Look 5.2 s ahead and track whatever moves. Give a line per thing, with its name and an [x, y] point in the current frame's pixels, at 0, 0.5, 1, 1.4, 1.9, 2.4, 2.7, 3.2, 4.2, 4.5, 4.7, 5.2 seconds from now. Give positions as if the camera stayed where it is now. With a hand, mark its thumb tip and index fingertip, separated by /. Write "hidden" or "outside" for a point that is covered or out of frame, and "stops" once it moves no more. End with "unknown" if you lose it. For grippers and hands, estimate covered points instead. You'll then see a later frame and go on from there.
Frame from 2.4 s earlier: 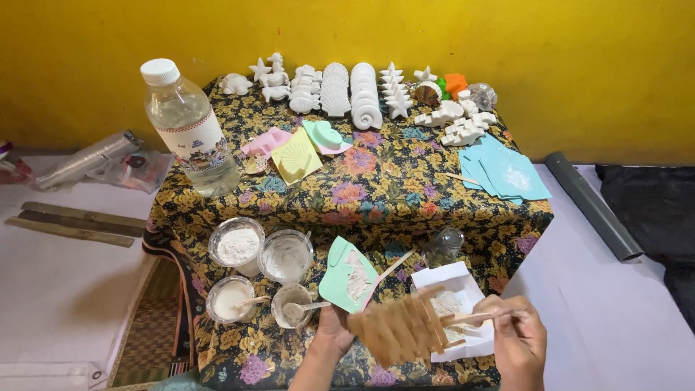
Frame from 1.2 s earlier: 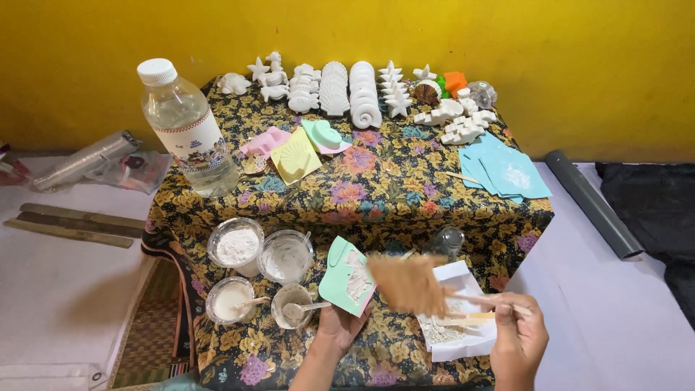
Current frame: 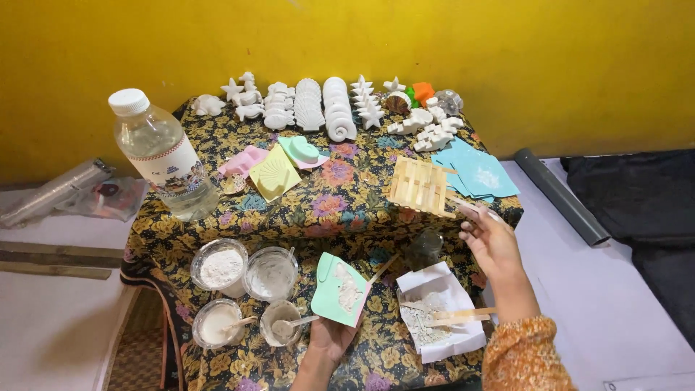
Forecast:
green silicone dolphin mold: [340, 290] [345, 289] [344, 289] [346, 290] [336, 310] [370, 239] [368, 171] [355, 177] [360, 181] stops
blue paper square: [485, 176] [485, 176] [482, 172] [526, 179] [348, 295] [346, 254] [353, 187] [337, 192] [350, 195] stops
wooden popsicle stick: [382, 269] [384, 269] [384, 269] [383, 269] [387, 265] [368, 284] [375, 273] stops
large clear plastic cup with a little powder: [271, 274] [271, 274] [271, 274] [271, 274] [271, 274] [271, 274] [271, 274] [271, 274] [300, 259] [390, 319] [404, 353] [385, 338]
left hand: [327, 295]/[347, 287] [334, 296]/[347, 289] [336, 298]/[347, 290] [336, 301]/[351, 288] [349, 306]/[360, 301] [348, 301]/[352, 301] [347, 297]/[352, 297] [355, 301]/[352, 308] [316, 384]/[321, 370] [395, 368]/[339, 331] [406, 358]/[374, 322] [387, 339]/[359, 310]
right hand: [480, 213]/[477, 207] [493, 199]/[490, 181] [500, 185]/[498, 186] [541, 213]/[536, 213] [348, 348]/[349, 315] [388, 235]/[382, 226] [378, 184]/[381, 175] [348, 183]/[369, 152] [312, 251]/[308, 252] [412, 316]/[404, 305] [424, 350]/[421, 309] [383, 388]/[372, 360]

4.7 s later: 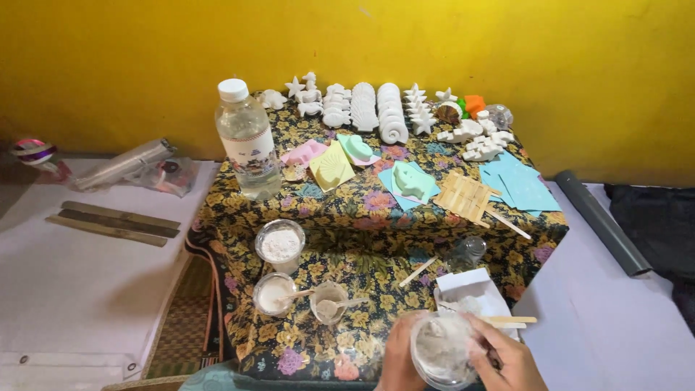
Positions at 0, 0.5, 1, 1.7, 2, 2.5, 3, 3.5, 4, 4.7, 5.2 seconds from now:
large clear plastic cup with a little powder: [443, 348] [426, 331] [424, 338] [428, 311] [415, 320] [376, 332] [347, 342] [310, 353] [325, 370] [341, 365] [344, 347]
clear plastic spoon: hidden hidden hidden [452, 323] [438, 325] [405, 328] [383, 309] [344, 304] hidden hidden hidden
left hand: [447, 350]/[419, 313] [431, 330]/[407, 299] [423, 325]/[408, 300] [407, 302]/[406, 285] [403, 331]/[387, 300] [383, 359]/[347, 324] [354, 376]/[317, 338] [317, 378]/[283, 345] [322, 364]/[298, 341] [338, 340]/[320, 323] [337, 344]/[319, 315]
right hand: [469, 344]/[467, 306] [429, 371]/[421, 345] [447, 351]/[440, 337] [458, 332]/[449, 326] [464, 323]/[451, 318] [442, 315]/[430, 314] [415, 292]/[403, 292] [352, 314]/[339, 305] outside/[344, 369] outside [362, 381]/[351, 362]

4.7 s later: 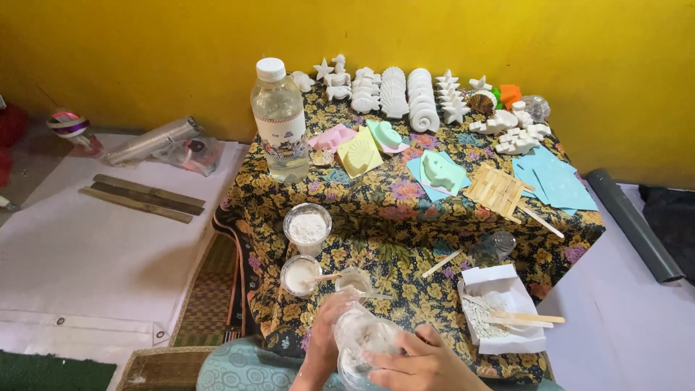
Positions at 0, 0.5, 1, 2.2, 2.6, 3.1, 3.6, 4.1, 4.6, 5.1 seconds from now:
large clear plastic cup with a little powder: [367, 345] [371, 328] [364, 318] [291, 330] [363, 329] [425, 249] [354, 230] stops
clear plastic spoon: hidden hidden hidden [363, 292] [411, 306] [387, 266] [367, 233] [350, 204] [331, 213] [334, 213]
left hand: [365, 322]/[349, 304] [365, 326]/[349, 296] [328, 334]/[341, 297] [346, 353]/[310, 344] [368, 343]/[334, 314] [416, 327]/[366, 272] [264, 265]/[264, 241] [310, 245]/[290, 205] [311, 244]/[289, 207] [281, 320]/[282, 312]
right hand: [378, 390]/[375, 376] [392, 362]/[381, 343] [403, 321]/[390, 320] [380, 299]/[366, 302] [474, 309]/[455, 307] [457, 234]/[439, 231] [367, 218]/[361, 216] [365, 194]/[357, 197] [347, 197]/[339, 211] [360, 196]/[349, 204]

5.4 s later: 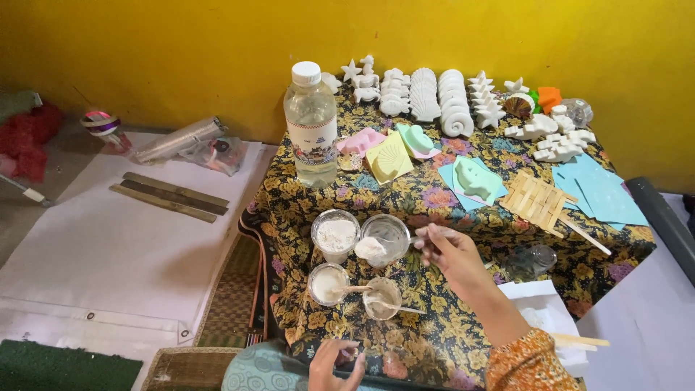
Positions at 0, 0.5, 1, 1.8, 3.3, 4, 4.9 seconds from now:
clear plastic spoon: [393, 243] [398, 306] [365, 222] [365, 220] [353, 218] stops
small clear mixing cup: [381, 299] [382, 299] [382, 299] [382, 299] [380, 302] [428, 311] [411, 321]
plaster-coated plastic spoon: [397, 307] [397, 307] [397, 307] [397, 307] [397, 307] [438, 310] hidden
left hand: [363, 352]/[359, 347] [396, 319]/[358, 293] [391, 321]/[364, 292] [392, 318]/[367, 293] [392, 320]/[370, 296] [432, 330]/[411, 302] [426, 341]/[403, 303]
right hand: [430, 230]/[416, 235] [424, 305]/[405, 300] [379, 221]/[374, 218] [396, 205]/[384, 212] [422, 233]/[410, 208] [455, 321]/[444, 312] [296, 144]/[329, 106]

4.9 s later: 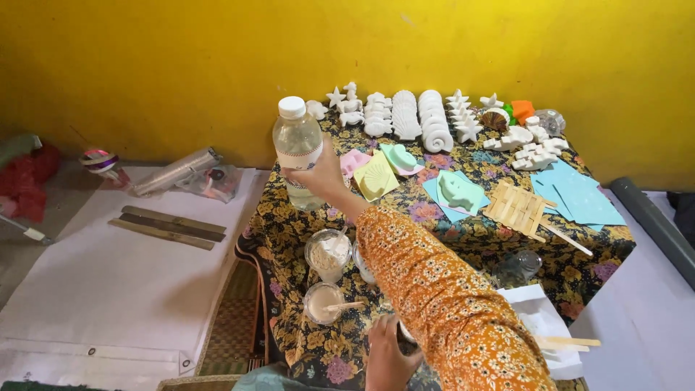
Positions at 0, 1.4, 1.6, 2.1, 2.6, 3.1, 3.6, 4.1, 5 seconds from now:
small clear mixing cup: [405, 332] [435, 318] [435, 318] [435, 318] [435, 318] [416, 310] [417, 312] [420, 325] [417, 322]
clear plastic water bottle: [301, 155] [479, 328] [472, 325] [490, 325] [466, 324] [470, 329] [495, 369] [484, 360] [479, 358]
white bottle cap: [291, 106] [507, 311] [504, 310] [508, 312] [426, 316] hidden hidden hidden hidden
left hand: [423, 352]/[398, 316] [513, 329]/[505, 277] [508, 328]/[510, 284] [532, 332]/[508, 264] [435, 322]/[415, 293] [424, 342]/[396, 288] [431, 332]/[411, 303] [430, 337]/[411, 311] [430, 337]/[407, 310]
right hand: [281, 170]/[310, 132] [448, 342]/[483, 303] [450, 341]/[485, 301] [447, 346]/[482, 301] [445, 342]/[481, 300] [452, 349]/[477, 304] outside/[496, 329] outside/[480, 326] outside/[474, 327]

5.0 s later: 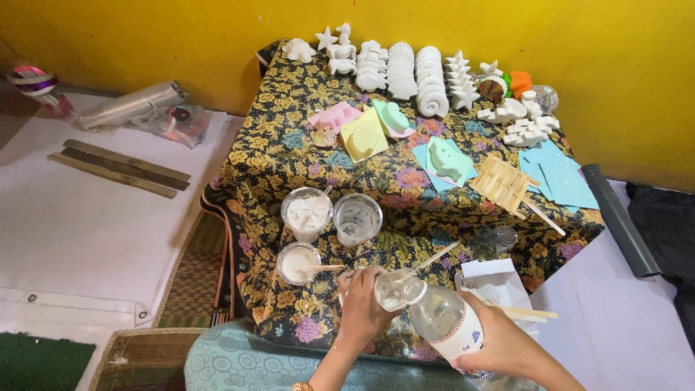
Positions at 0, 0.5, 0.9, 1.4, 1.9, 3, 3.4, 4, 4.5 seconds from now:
small clear mixing cup: [394, 290] [390, 279] [388, 278] [388, 278] [388, 278] [388, 278] [388, 278] [376, 286] [385, 281]
clear plastic water bottle: [450, 327] [450, 310] [441, 320] [440, 328] [440, 324] [458, 305] [510, 306] [295, 85] [285, 91]
white bottle cap: hidden hidden [355, 299] [349, 300] [384, 285] [512, 293] [551, 259] [305, 9] [278, 25]
left hand: [405, 304]/[384, 277] [402, 298]/[378, 265] [375, 307]/[356, 278] [357, 306]/[349, 286] [392, 297]/[380, 273] [510, 305]/[507, 275] [417, 322]/[415, 304] [376, 306]/[362, 288] [376, 307]/[361, 278]
right hand: [456, 362]/[448, 297] [432, 328]/[458, 275] [430, 345]/[440, 288] [442, 358]/[443, 293] [429, 347]/[443, 287] [428, 315]/[470, 275] [471, 324]/[518, 263] [270, 94]/[319, 56] [334, 159]/[341, 111]

